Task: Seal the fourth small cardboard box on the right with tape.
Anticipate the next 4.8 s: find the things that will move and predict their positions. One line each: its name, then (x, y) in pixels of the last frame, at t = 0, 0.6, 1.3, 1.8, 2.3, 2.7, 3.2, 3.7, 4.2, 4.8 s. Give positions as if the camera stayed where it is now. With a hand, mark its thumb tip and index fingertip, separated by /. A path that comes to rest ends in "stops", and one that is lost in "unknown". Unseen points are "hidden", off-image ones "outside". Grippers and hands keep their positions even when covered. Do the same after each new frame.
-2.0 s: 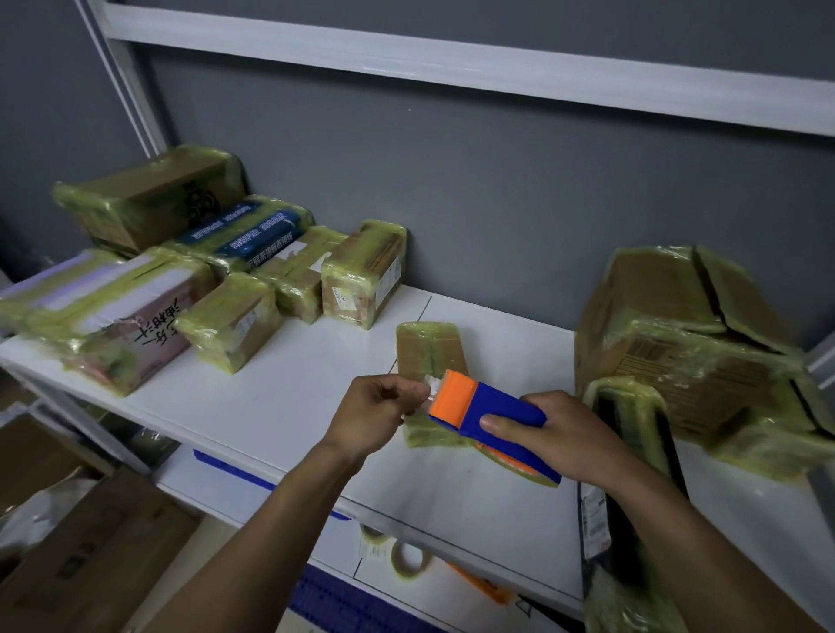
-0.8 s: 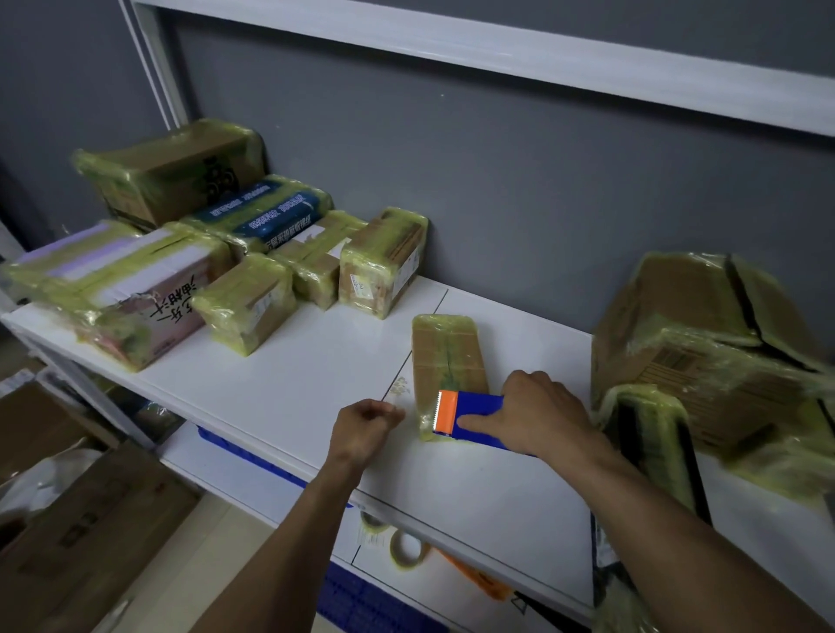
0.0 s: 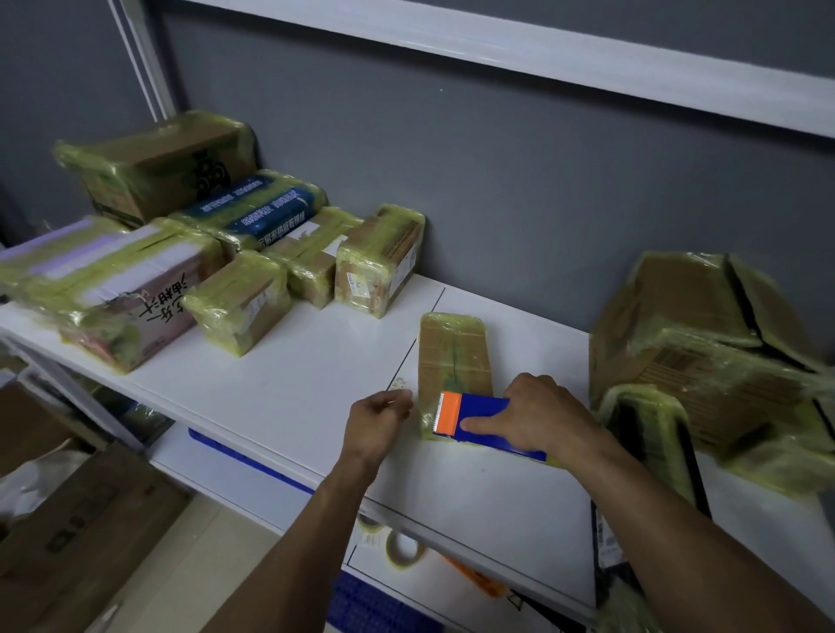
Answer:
blue and orange tape dispenser: (483, 422) (492, 423) (516, 429) (513, 428) (532, 431) (508, 432) (532, 431) (525, 432) (520, 443) (500, 450)
small brown cardboard box: (453, 369) (453, 369) (453, 369) (453, 369) (469, 369) (452, 372) (446, 370) (438, 368) (428, 371) (419, 377)
left hand: (409, 394)/(411, 397) (430, 426)/(443, 403) (446, 429)/(445, 401) (446, 418)/(447, 405) (443, 419)/(445, 410) (428, 434)/(445, 408) (422, 420)/(429, 413) (441, 439)/(450, 404) (415, 439)/(447, 415) (399, 438)/(431, 420)
right hand: (460, 425)/(504, 405) (470, 424)/(510, 411) (500, 436)/(543, 425) (495, 433)/(534, 423) (514, 440)/(560, 431) (488, 440)/(532, 426) (510, 440)/(558, 430) (507, 444)/(551, 425) (504, 451)/(552, 449) (483, 459)/(526, 442)

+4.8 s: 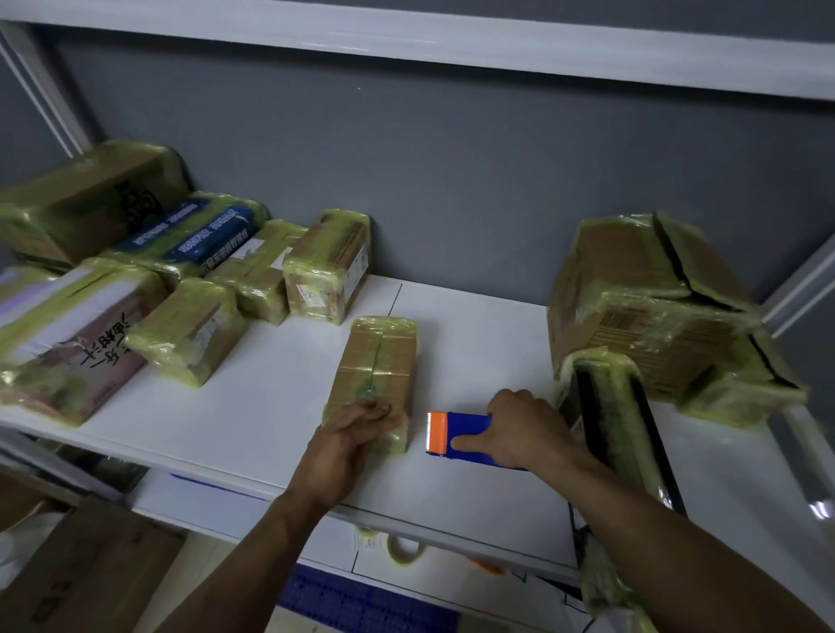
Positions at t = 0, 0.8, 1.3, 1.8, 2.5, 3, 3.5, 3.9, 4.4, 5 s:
blue and orange tape dispenser: (467, 435) (439, 435) (434, 428) (433, 410) (477, 394) (476, 392) (479, 393) (477, 380) (469, 385) (454, 383)
small brown cardboard box: (374, 378) (368, 381) (357, 381) (353, 378) (356, 384) (334, 384) (382, 385) (414, 379) (407, 375) (407, 375)
left hand: (369, 441)/(397, 418) (371, 446)/(394, 421) (370, 442)/(386, 417) (365, 429)/(379, 403) (351, 443)/(345, 386) (408, 404)/(379, 374) (379, 454)/(389, 407) (390, 437)/(413, 405) (407, 358)/(420, 373) (388, 367)/(401, 367)
right hand: (451, 446)/(492, 422) (426, 443)/(467, 424) (424, 434)/(459, 419) (423, 416)/(459, 403) (473, 368)/(485, 406) (473, 365)/(485, 396) (476, 367)/(485, 399) (466, 363)/(489, 393) (468, 386)/(490, 395) (450, 390)/(474, 394)

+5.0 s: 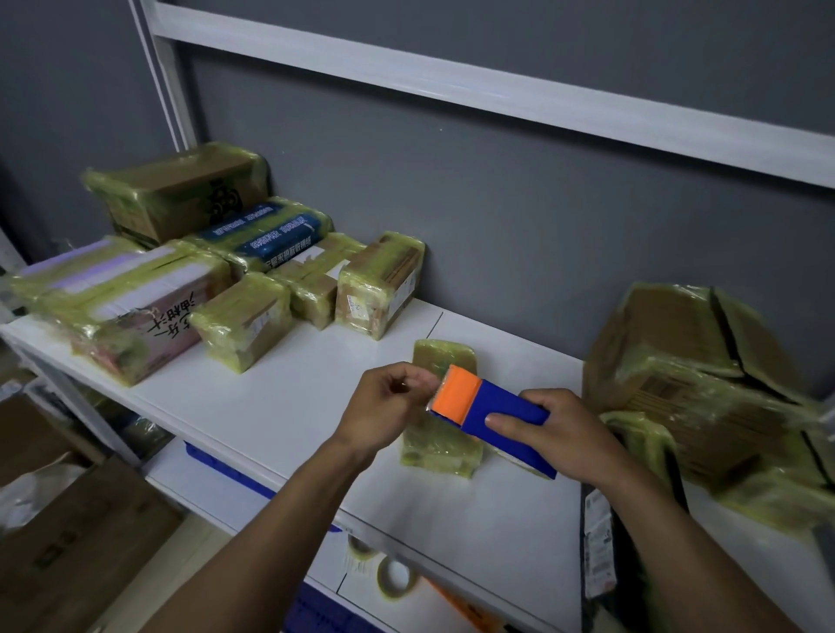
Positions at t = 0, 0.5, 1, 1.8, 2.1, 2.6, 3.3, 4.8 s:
blue and orange tape dispenser: (489, 416) (493, 423) (492, 442) (471, 451) (474, 450) (473, 449) (476, 454) (516, 466)
left hand: (426, 389)/(438, 391) (391, 395)/(393, 401) (378, 415)/(375, 417) (387, 431)/(379, 424) (397, 428)/(385, 417) (401, 448)/(405, 435) (413, 448)/(422, 424) (420, 464)/(435, 427)
right hand: (484, 422)/(507, 431) (482, 421)/(520, 435) (475, 442)/(527, 449) (449, 453)/(498, 444) (449, 452)/(496, 440) (450, 451)/(495, 441) (453, 457)/(495, 449) (492, 472)/(540, 470)

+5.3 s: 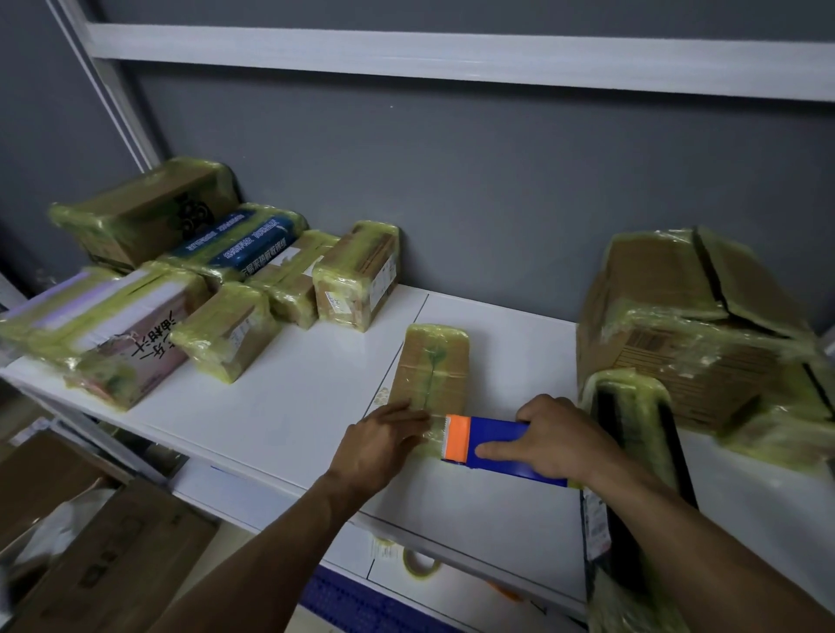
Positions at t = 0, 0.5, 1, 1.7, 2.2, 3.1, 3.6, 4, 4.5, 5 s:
blue and orange tape dispenser: (496, 444) (504, 442) (502, 448) (478, 441) (464, 437) (468, 396) (447, 424) (415, 417) (406, 396) (487, 367)
small brown cardboard box: (429, 385) (406, 380) (410, 379) (408, 383) (407, 385) (354, 375) (355, 392) (285, 381) (291, 356) (287, 369)
left hand: (422, 442)/(430, 425) (392, 436)/(426, 409) (402, 425)/(418, 411) (399, 429)/(410, 411) (395, 435)/(406, 411) (347, 413)/(355, 397) (371, 452)/(338, 399) (301, 436)/(276, 393) (289, 413)/(294, 367) (405, 413)/(407, 386)
right hand: (473, 453)/(517, 444) (485, 446)/(529, 442) (476, 449)/(523, 455) (462, 445)/(507, 431) (453, 441)/(494, 417) (455, 394)/(501, 406) (432, 401)/(458, 434) (408, 391)/(430, 425) (395, 368)/(417, 402) (479, 346)/(512, 391)

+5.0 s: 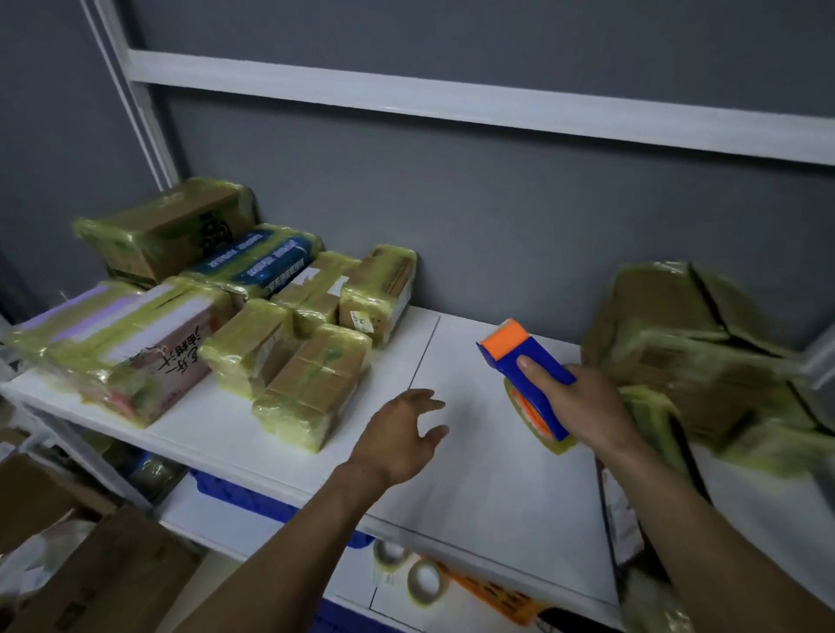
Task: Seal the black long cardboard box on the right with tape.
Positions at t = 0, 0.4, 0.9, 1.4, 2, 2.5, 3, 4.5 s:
blue and orange tape dispenser: (528, 380) (677, 399) (716, 434) (642, 424) (639, 450) (639, 461) (635, 473) (659, 476)
long black cardboard box: (652, 496) (652, 496) (654, 528) (571, 498) (623, 525) (640, 532) (650, 536) (650, 536)
left hand: (447, 424)/(445, 399) (621, 458)/(593, 422) (689, 531)/(641, 478) (530, 469)/(540, 449) (594, 549)/(560, 462) (596, 538)/(538, 457) (577, 442)/(578, 450) (597, 444)/(601, 456)
right hand: (521, 361)/(551, 402) (669, 390)/(722, 436) (702, 425)/(728, 440) (641, 421)/(681, 453) (639, 414)/(667, 459) (631, 414)/(676, 463) (627, 431)/(667, 472) (667, 443)/(666, 474)

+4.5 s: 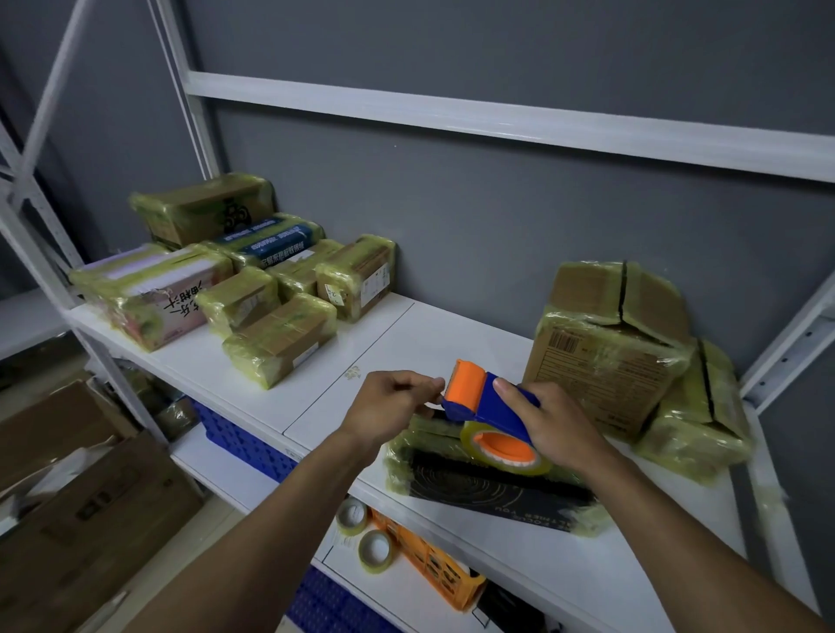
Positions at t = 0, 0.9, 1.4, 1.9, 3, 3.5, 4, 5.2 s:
blue and orange tape dispenser: (493, 415) (480, 400) (472, 402) (477, 413) (479, 420) (452, 412) (450, 409) (478, 414)
long black cardboard box: (493, 478) (493, 478) (493, 478) (493, 478) (493, 478) (471, 467) (467, 464) (477, 462)
left hand: (439, 378)/(444, 390) (361, 371)/(367, 383) (346, 381)/(348, 396) (344, 414)/(346, 429) (380, 417)/(378, 425) (378, 407)/(375, 402) (374, 400)/(371, 398) (418, 462)/(405, 402)
right hand: (497, 384)/(508, 419) (463, 368)/(517, 397) (449, 372)/(509, 396) (447, 389)/(508, 399) (451, 394)/(480, 387) (439, 395)/(444, 378) (436, 404)/(440, 368) (472, 414)/(476, 376)

